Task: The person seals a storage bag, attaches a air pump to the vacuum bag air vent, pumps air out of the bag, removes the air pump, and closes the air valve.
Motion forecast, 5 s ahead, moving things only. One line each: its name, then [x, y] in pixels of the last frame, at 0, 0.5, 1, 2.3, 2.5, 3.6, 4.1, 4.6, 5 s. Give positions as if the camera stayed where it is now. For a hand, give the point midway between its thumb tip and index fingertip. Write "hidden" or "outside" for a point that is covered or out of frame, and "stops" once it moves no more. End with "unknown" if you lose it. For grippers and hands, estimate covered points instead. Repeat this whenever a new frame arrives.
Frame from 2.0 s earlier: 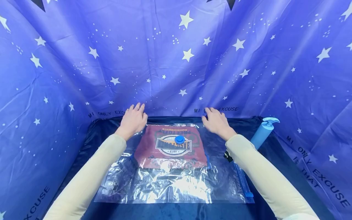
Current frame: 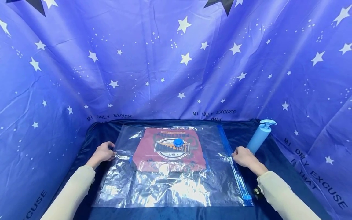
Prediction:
clear vacuum storage bag with folded red shirt: [172, 161] [169, 161] [168, 161] [158, 160] [158, 160] [153, 160] [150, 160] [147, 160] [146, 160]
small blue zipper slider clip: [247, 197] [243, 197] [242, 195] [230, 194] [230, 194] [224, 193] [219, 193] [215, 193] [214, 193]
left hand: [119, 152] [113, 151] [112, 153] [103, 153] [104, 154] [95, 157] [93, 155] [89, 155] [87, 155]
right hand: [240, 157] [238, 158] [234, 160] [228, 159] [229, 160] [222, 161] [218, 162] [214, 161] [213, 162]

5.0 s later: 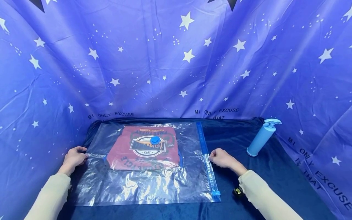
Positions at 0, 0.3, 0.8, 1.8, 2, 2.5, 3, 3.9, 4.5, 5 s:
small blue zipper slider clip: [216, 193] [215, 193] [215, 194] [215, 194] [215, 193] [215, 193] [214, 191] [207, 181] [197, 169] [194, 164]
left hand: [89, 153] [89, 153] [88, 153] [88, 151] [89, 148] [109, 141] [138, 140] [185, 160] [200, 175] [199, 174]
right hand: [216, 161] [215, 161] [215, 163] [218, 172] [218, 173] [217, 172] [215, 170] [210, 159] [206, 148] [202, 146]

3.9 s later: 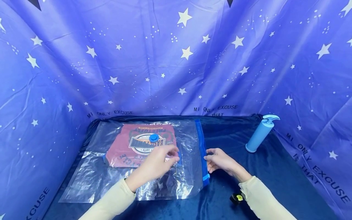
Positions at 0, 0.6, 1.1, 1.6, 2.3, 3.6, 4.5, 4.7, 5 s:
small blue zipper slider clip: [206, 177] [196, 165] [193, 160] [191, 156] [189, 154] [190, 152] stops
left hand: [184, 156] [199, 171] [197, 170] [192, 161] [190, 160] [187, 158] stops
right hand: [209, 156] [205, 145] [201, 143] [198, 146] [190, 158] [191, 156] [191, 156] stops

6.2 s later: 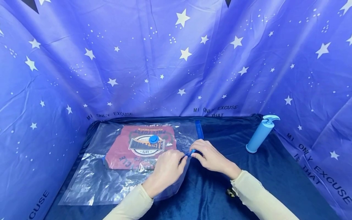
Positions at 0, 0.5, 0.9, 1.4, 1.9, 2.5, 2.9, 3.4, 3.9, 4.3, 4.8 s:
small blue zipper slider clip: [193, 151] [195, 147] [195, 146] [195, 145] [197, 142] [197, 141] [197, 139] [199, 137] [198, 136] [199, 132] [199, 129]
right hand: [195, 154] [197, 149] [197, 148] [197, 147] [200, 145] [199, 143] [200, 141] [201, 139] [201, 138] [202, 135] [202, 131]

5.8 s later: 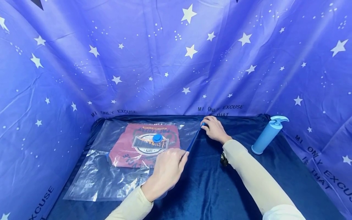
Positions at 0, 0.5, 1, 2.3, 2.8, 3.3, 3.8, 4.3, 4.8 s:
left hand: [190, 159] [187, 158] [186, 158] [191, 155] [201, 156] [212, 160] [218, 167] [221, 175] [223, 185]
right hand: [206, 126] [206, 125] [207, 125] [210, 120] [215, 130] [214, 137] [215, 141] [215, 144] [216, 146]

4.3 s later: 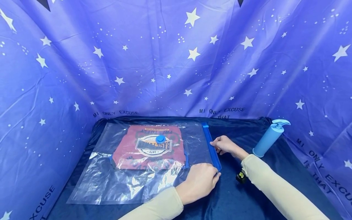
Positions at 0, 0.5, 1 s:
left hand: [222, 178] [224, 187] [221, 192]

